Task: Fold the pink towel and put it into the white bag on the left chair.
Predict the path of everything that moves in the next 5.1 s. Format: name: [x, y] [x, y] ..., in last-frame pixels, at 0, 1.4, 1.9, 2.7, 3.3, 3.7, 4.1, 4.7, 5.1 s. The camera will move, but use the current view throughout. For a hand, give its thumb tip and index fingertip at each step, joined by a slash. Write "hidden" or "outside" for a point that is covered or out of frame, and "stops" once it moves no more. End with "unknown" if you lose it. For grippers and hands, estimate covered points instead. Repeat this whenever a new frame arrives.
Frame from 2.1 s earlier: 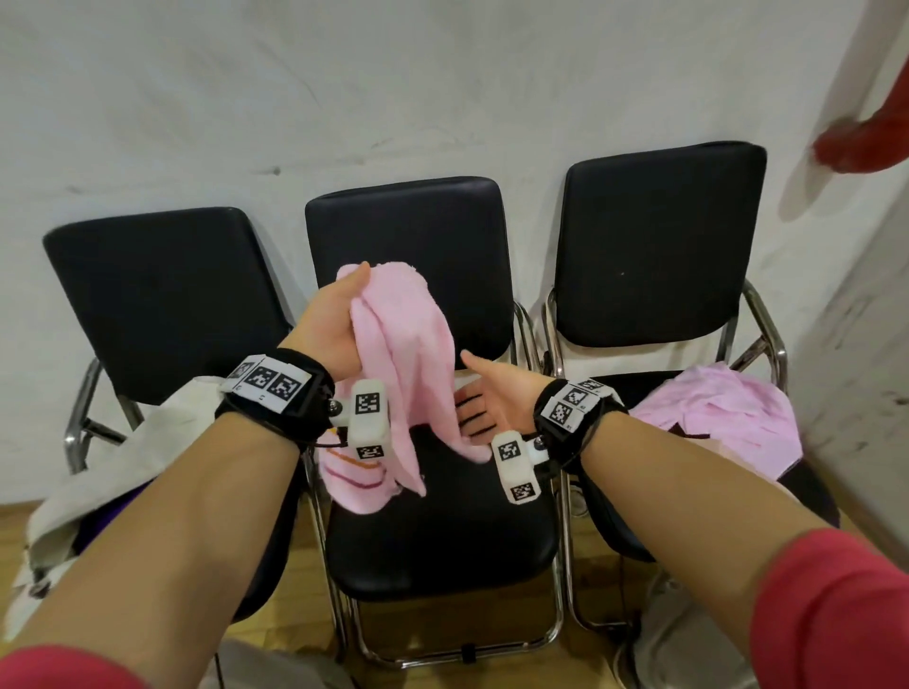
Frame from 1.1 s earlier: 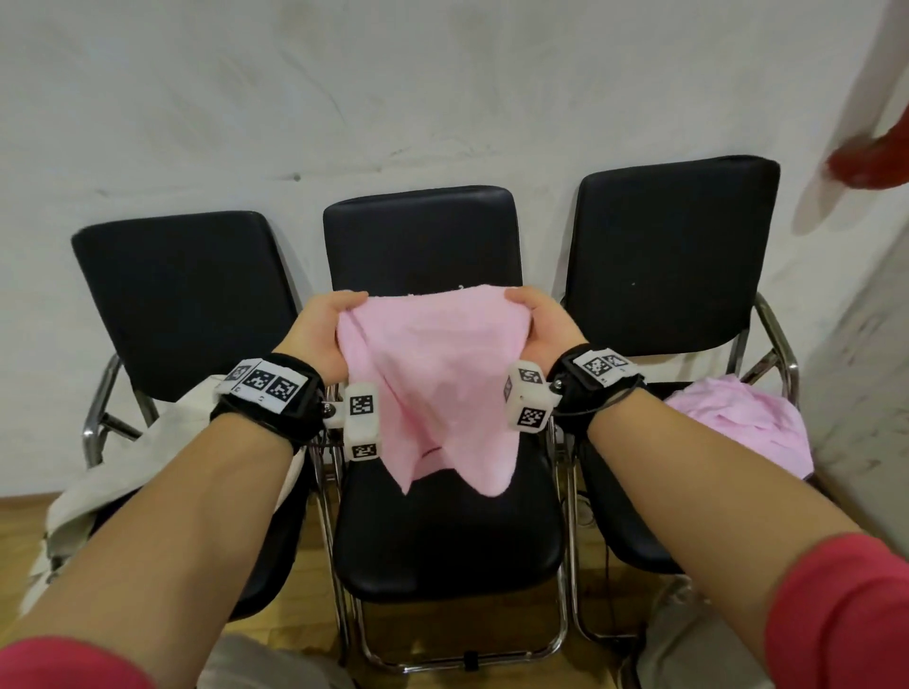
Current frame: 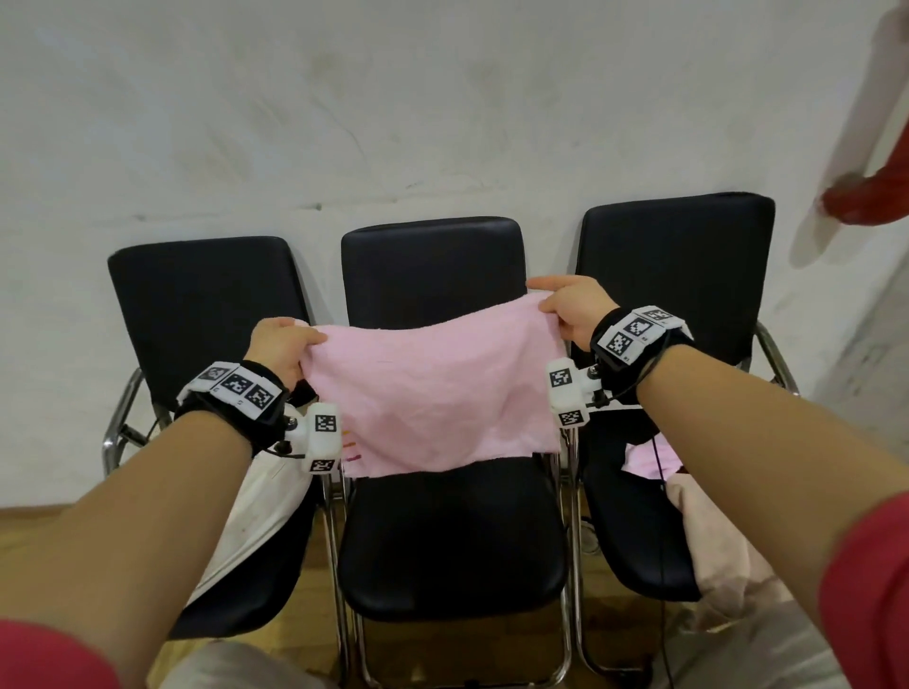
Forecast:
pink towel with stripes: [433, 393] [421, 422] [438, 420] [437, 372] [462, 528] [466, 552] [463, 537] stops
left hand: [324, 343]/[317, 328] [290, 357]/[295, 349] [288, 330]/[290, 337] [332, 359]/[332, 360] [362, 586]/[361, 584] [367, 609]/[374, 607] [399, 536]/[404, 534] [407, 484]/[407, 473] [409, 489]/[405, 481]
right hand: [545, 314]/[523, 287] [550, 327]/[542, 320] [545, 287]/[546, 287] [538, 338]/[537, 340] [574, 547]/[572, 545] [578, 588]/[574, 586] [534, 534]/[529, 531] [514, 468]/[504, 458] [510, 470]/[504, 461]

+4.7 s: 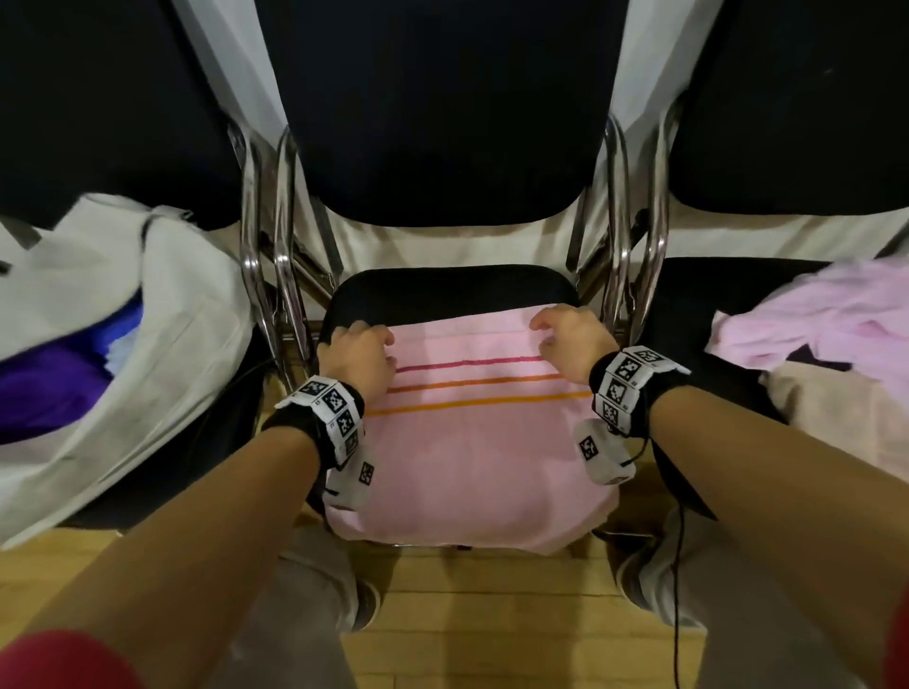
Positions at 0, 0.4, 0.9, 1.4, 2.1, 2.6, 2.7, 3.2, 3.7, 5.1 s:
pink towel with stripes: [473, 430] [468, 427] [466, 425] [469, 427] [466, 423] [466, 426] [466, 423] [466, 431] [467, 438] [471, 458]
left hand: [389, 355]/[390, 336] [393, 358]/[388, 346] [388, 353]/[388, 335] [381, 337]/[383, 338] [372, 316]/[374, 319] [366, 324]/[363, 313] [365, 323]/[361, 307] [350, 413]/[352, 400] [348, 526]/[347, 529] [335, 501]/[347, 506]
right hand: [547, 342]/[532, 324] [540, 341]/[532, 326] [531, 338]/[530, 338] [543, 318]/[536, 318] [543, 300]/[535, 299] [541, 313]/[539, 283] [541, 318]/[538, 284] [575, 393]/[573, 356] [606, 490]/[617, 469] [616, 469]/[623, 486]

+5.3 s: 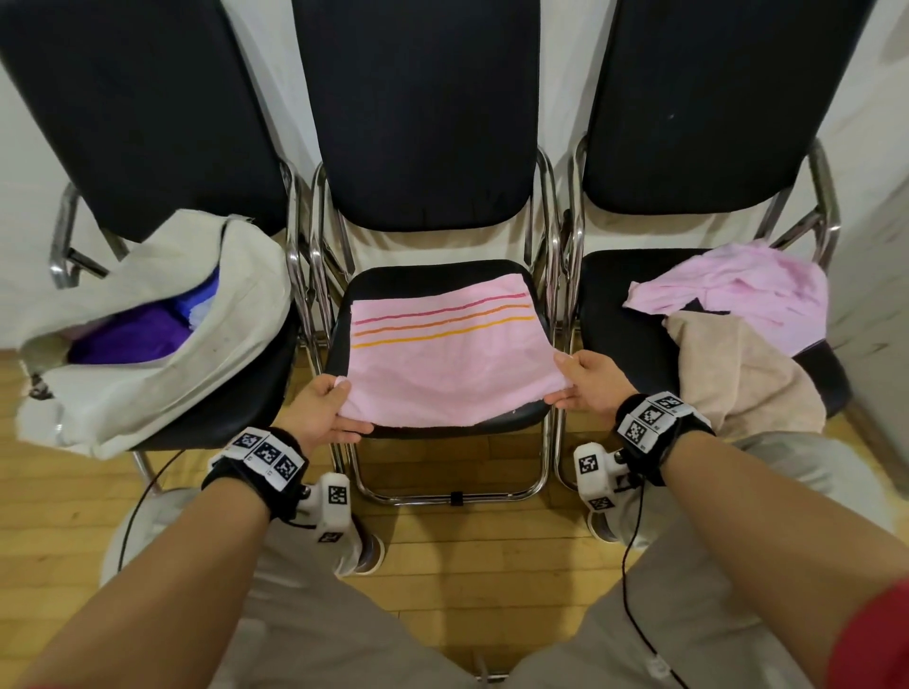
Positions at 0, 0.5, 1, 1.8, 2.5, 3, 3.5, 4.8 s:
pink towel with stripes: [449, 355] [450, 359] [448, 349] [448, 333] [443, 331] stops
left hand: [349, 382]/[355, 387] [351, 411]/[338, 404] [335, 388]/[329, 380] [360, 345]/[357, 334] [335, 314]/[341, 316] [333, 298]/[337, 304] [335, 296]/[336, 299] [391, 350]/[374, 322]
right hand: [551, 355]/[555, 370] [562, 379]/[571, 365] [560, 352]/[561, 346] [553, 324]/[542, 306] [533, 281]/[530, 280] [529, 272]/[521, 270] [510, 271]/[510, 260] [506, 324]/[514, 298]

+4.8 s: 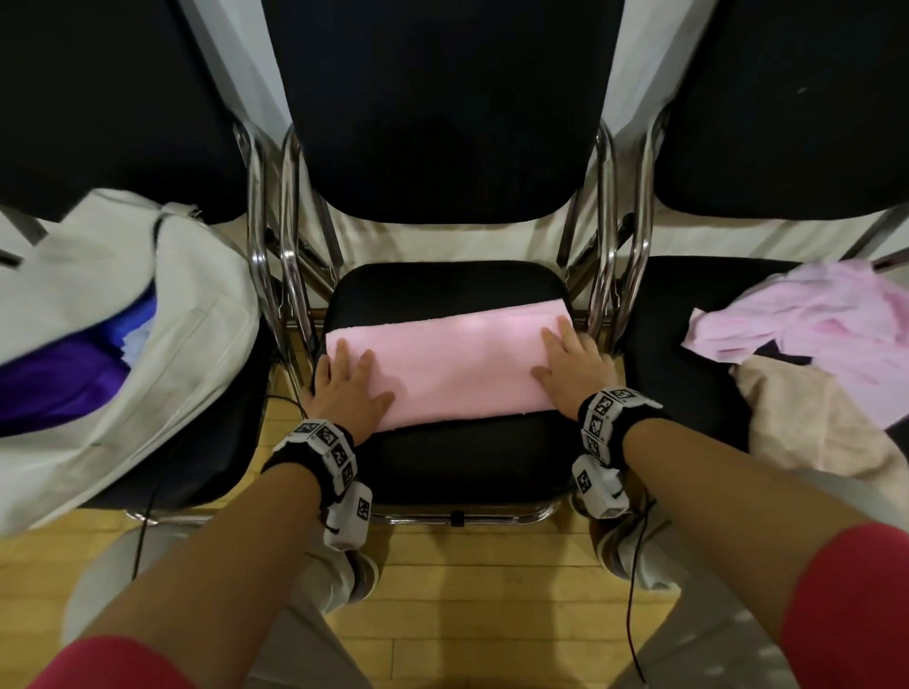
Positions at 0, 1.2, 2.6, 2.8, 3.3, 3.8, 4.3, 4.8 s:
pink towel with stripes: [452, 365] [460, 397] [394, 401] [398, 402] [394, 402] [395, 399] [438, 432] [448, 458]
left hand: [389, 391]/[367, 350] [370, 415]/[369, 396] [340, 434]/[355, 388] [341, 433]/[354, 392] [393, 441]/[408, 424] [403, 472]/[406, 426] [436, 469]/[431, 461] [432, 463]/[431, 454]
right hand: [535, 365]/[546, 327] [550, 374]/[564, 370] [434, 398]/[422, 366] [434, 416]/[430, 375] [427, 454]/[434, 446] [435, 436]/[430, 438] [495, 480]/[477, 458] [494, 468]/[491, 457]

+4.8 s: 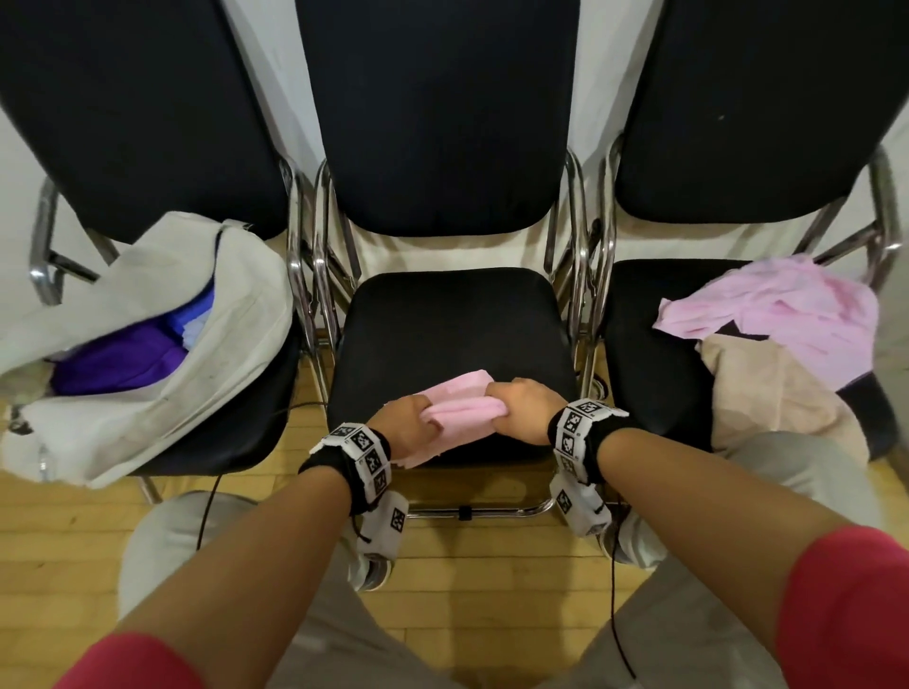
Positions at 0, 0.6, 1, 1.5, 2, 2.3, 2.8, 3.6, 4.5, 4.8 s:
pink towel with stripes: [452, 415] [443, 411] [445, 417] [435, 386] [332, 332] [220, 331] [196, 338] [142, 289] [191, 279] [169, 279]
white bag: [149, 351] [149, 351] [149, 351] [149, 351] [149, 351] [149, 351] [149, 351] [175, 344] [205, 336] [204, 333]
left hand: [439, 418]/[437, 415] [405, 401]/[400, 398] [408, 414]/[399, 405] [418, 410]/[400, 375] [343, 326]/[342, 298] [209, 307]/[231, 307] [135, 313]/[150, 325] outside outside outside/[12, 259]
right hand: [491, 419]/[489, 413] [473, 383]/[486, 379] [468, 395]/[490, 394] [432, 365]/[445, 345] [304, 283]/[316, 243] [219, 299]/[220, 235] [191, 339]/[176, 296] [137, 268]/[141, 248] [177, 281]/[208, 257] [143, 279]/[182, 259]

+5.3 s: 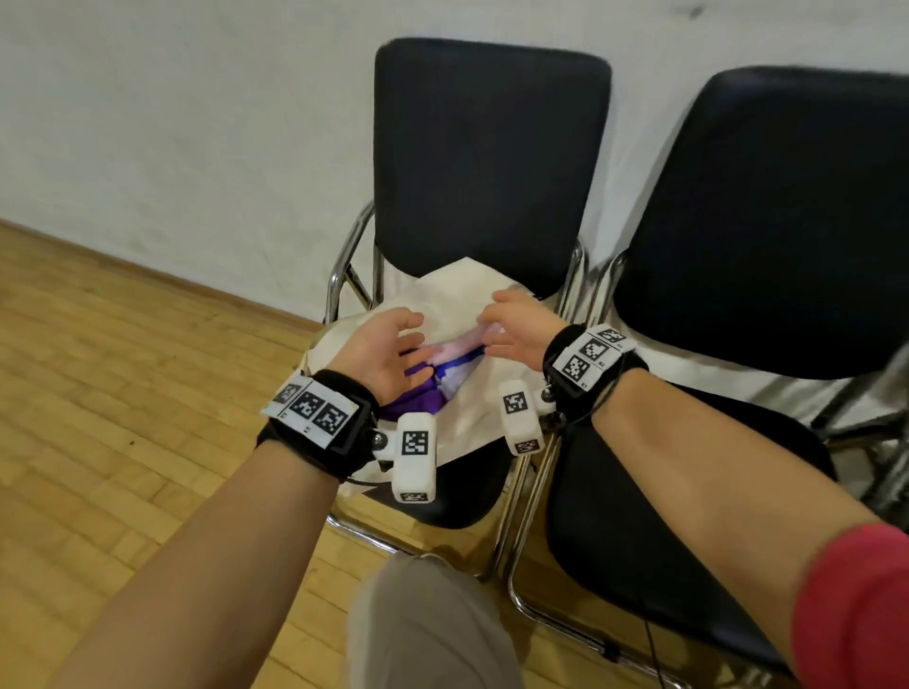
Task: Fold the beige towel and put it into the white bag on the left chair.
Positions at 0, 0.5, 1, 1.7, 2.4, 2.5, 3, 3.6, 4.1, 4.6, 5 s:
left hand: [421, 320]/[432, 319] [661, 385]/[667, 383] outside outside outside outside outside outside [757, 356]/[805, 368] [699, 339]/[701, 350] [722, 290]/[721, 291]
right hand: [478, 320]/[485, 299] [726, 384]/[720, 348] outside outside outside outside outside outside outside outside outside

